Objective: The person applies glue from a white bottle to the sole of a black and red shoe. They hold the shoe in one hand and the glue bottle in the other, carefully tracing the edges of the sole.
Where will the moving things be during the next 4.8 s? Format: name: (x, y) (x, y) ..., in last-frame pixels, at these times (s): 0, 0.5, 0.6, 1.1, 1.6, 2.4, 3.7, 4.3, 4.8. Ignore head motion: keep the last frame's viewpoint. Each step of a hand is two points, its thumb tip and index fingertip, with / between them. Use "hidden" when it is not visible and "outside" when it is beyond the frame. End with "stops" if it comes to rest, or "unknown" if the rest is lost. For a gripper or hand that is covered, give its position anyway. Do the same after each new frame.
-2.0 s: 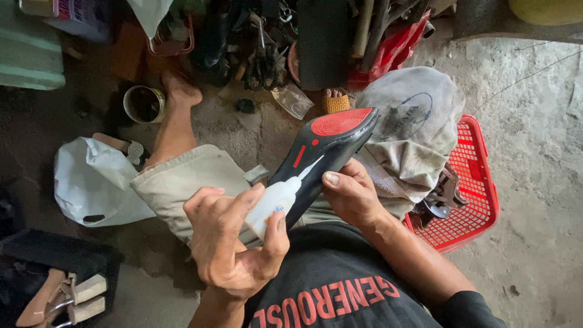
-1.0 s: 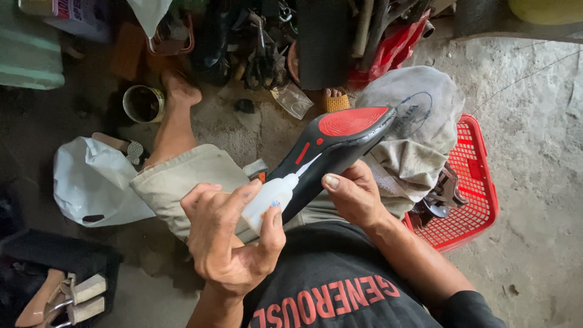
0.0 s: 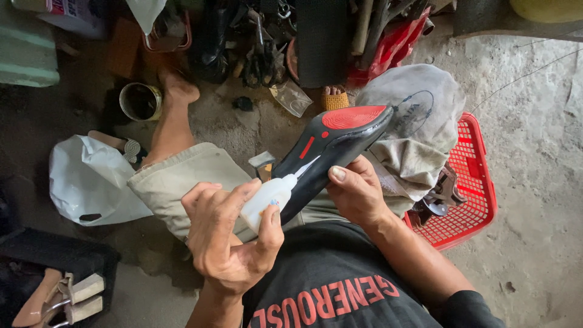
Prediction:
white glue bottle: (267, 201) (256, 212) (256, 212) (244, 220) (246, 218) (244, 222) (173, 202) (166, 170) hidden
black high heel with red sole: (326, 153) (331, 151) (332, 150) (337, 147) (339, 147) (339, 148) (321, 175) (351, 46) hidden
left hand: (272, 204)/(254, 188) (258, 219)/(240, 202) (259, 217)/(242, 203) (244, 225)/(230, 209) (246, 223)/(232, 207) (242, 227)/(231, 210) (172, 223)/(162, 195) (175, 176)/(169, 171) (205, 88)/(198, 88)
right hand: (333, 172)/(324, 162) (339, 171)/(327, 153) (336, 171)/(329, 158) (343, 166)/(337, 152) (346, 167)/(339, 151) (351, 167)/(340, 143) (325, 197)/(310, 190) (351, 94)/(337, 70) unknown

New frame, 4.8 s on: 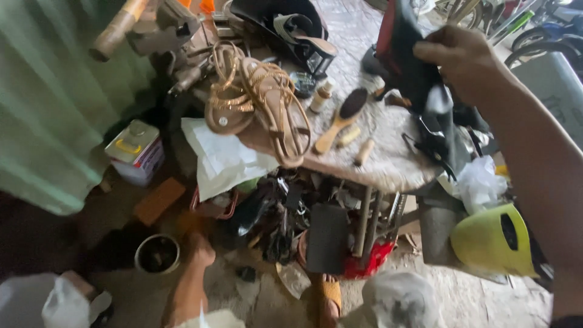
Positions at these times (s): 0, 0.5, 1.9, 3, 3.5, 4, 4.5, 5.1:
white glue bottle: hidden hidden (211, 325) outside outside outside outside outside
black high heel with red sole: (405, 50) (362, 35) hidden hidden hidden hidden hidden hidden
black high heel with red sole: (373, 62) (373, 62) (369, 266) outside outside outside stops
left hand: (210, 246)/(200, 244) (205, 247)/(203, 239) outside outside outside outside outside outside
right hand: (418, 53)/(424, 50) (361, 9)/(370, 9) (419, 263)/(398, 255) outside outside outside outside outside

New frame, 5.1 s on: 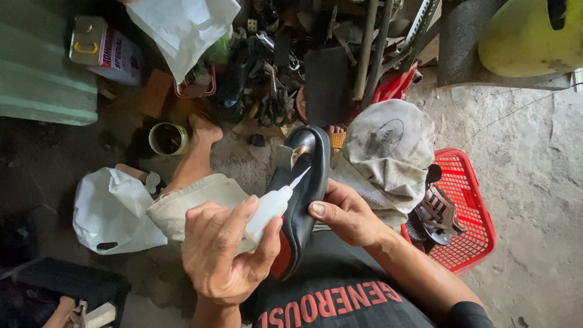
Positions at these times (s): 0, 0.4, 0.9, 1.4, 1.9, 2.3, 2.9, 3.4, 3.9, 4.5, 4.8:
white glue bottle: (266, 213) (265, 213) (261, 211) (264, 209) (260, 212) (258, 212) (261, 208) (257, 211) (250, 220) (251, 213) (248, 217)
black high heel with red sole: (299, 200) (298, 199) (296, 201) (299, 199) (298, 196) (299, 192) (302, 178) (311, 169) (318, 161) (320, 158) (325, 151)
left hand: (278, 217)/(253, 202) (277, 216)/(252, 203) (271, 214)/(247, 201) (275, 210)/(251, 195) (269, 213)/(247, 201) (268, 213)/(247, 200) (270, 209)/(249, 196) (266, 212)/(244, 198) (258, 222)/(237, 207) (259, 215)/(238, 200) (257, 218)/(235, 205)
right hand: (314, 209)/(300, 202) (312, 209)/(297, 200) (317, 203)/(303, 197) (315, 205)/(304, 202) (315, 202)/(300, 198) (315, 200)/(304, 194) (318, 194)/(305, 182) (321, 189)/(315, 177) (326, 185)/(320, 171) (328, 175)/(321, 166) (333, 167)/(328, 156)

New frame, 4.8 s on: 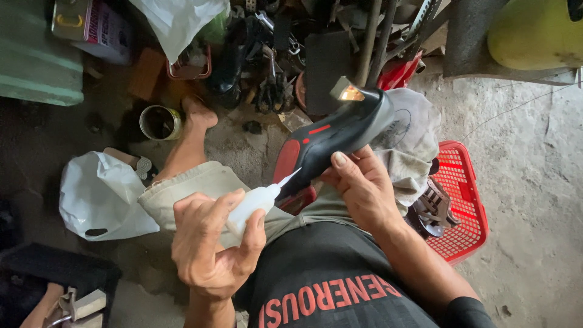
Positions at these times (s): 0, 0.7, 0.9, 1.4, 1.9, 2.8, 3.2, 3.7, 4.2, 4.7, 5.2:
white glue bottle: (251, 209) (255, 196) (254, 197) (248, 206) (257, 196) (242, 210) (235, 216) (226, 220) (225, 223) (222, 218) (240, 175)
black high heel with red sole: (330, 140) (333, 134) (330, 136) (330, 139) (330, 140) (326, 138) (327, 138) (328, 138) (323, 142) (327, 141) (311, 156)
left hand: (260, 210)/(238, 196) (265, 196)/(245, 183) (264, 199)/(241, 185) (257, 208)/(235, 195) (268, 197)/(246, 182) (250, 212)/(229, 200) (242, 219)/(219, 207) (232, 223)/(209, 212) (226, 229)/(208, 216) (217, 225)/(204, 210) (224, 182)/(245, 167)
right hand: (338, 157)/(332, 146) (344, 150)/(341, 140) (344, 148)/(340, 138) (352, 146)/(354, 148) (351, 147)/(355, 155) (352, 139)/(353, 146) (353, 139)/(351, 144) (354, 139)/(352, 144) (350, 139)/(344, 141) (354, 138)/(345, 136) (335, 147)/(335, 158)

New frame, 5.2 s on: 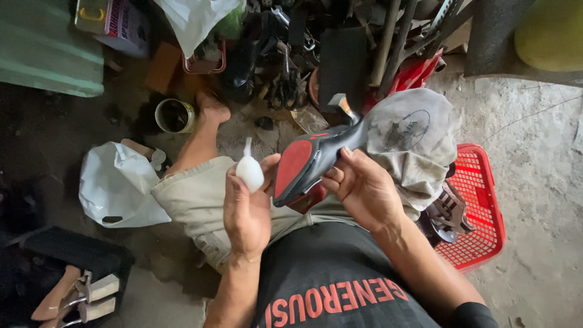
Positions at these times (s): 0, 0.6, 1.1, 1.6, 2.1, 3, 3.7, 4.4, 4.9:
white glue bottle: (249, 172) (271, 185) (242, 206) (260, 197) (268, 193) (273, 189) (274, 189) (277, 184) (279, 182)
black high heel with red sole: (321, 155) (324, 155) (315, 167) (305, 174) stops
left hand: (233, 179)/(254, 164) (256, 193)/(272, 176) (244, 221)/(220, 200) (265, 207)/(239, 190) (274, 201)/(249, 185) (279, 195)/(257, 178) (280, 197)/(259, 179) (283, 192)/(261, 175) (285, 188)/(266, 171)
right hand: (346, 148)/(346, 158) (315, 182)/(317, 161) (324, 187)/(304, 159) (315, 191)/(296, 165) (313, 189)/(300, 169) (313, 188)/(300, 167) (314, 187)/(302, 167) (321, 182)/(308, 172) (321, 181)/(305, 171)

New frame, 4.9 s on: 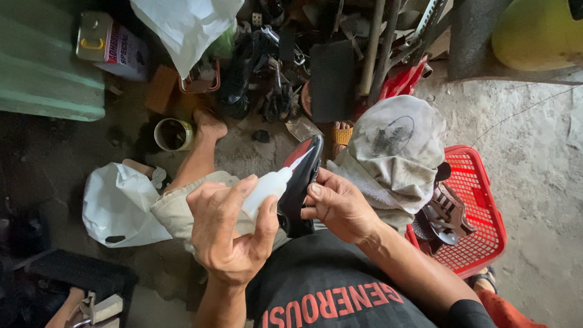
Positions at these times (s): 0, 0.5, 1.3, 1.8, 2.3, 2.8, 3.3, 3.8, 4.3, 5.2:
white glue bottle: (265, 192) (262, 192) (255, 197) (261, 198) (262, 197) (259, 201) (260, 204) (265, 201) (246, 183) (252, 204)
black high heel with red sole: (299, 184) (299, 182) (300, 178) (306, 175) (310, 173) (312, 170) (316, 170) (319, 170) (317, 170) (306, 189)
left hand: (272, 198)/(252, 183) (270, 196)/(250, 183) (262, 201)/(243, 188) (269, 202)/(251, 187) (270, 201)/(250, 186) (267, 204)/(248, 190) (266, 207)/(249, 194) (271, 204)/(256, 190) (224, 185)/(241, 168) (241, 212)/(243, 192)
right hand: (311, 189)/(296, 181) (311, 185)/(300, 177) (315, 174)/(311, 176) (320, 171)/(317, 175) (324, 168)/(314, 169) (329, 162)/(316, 163) (339, 156)/(321, 154) (341, 157)/(326, 158) (338, 154)/(326, 163) (320, 192)/(307, 186)

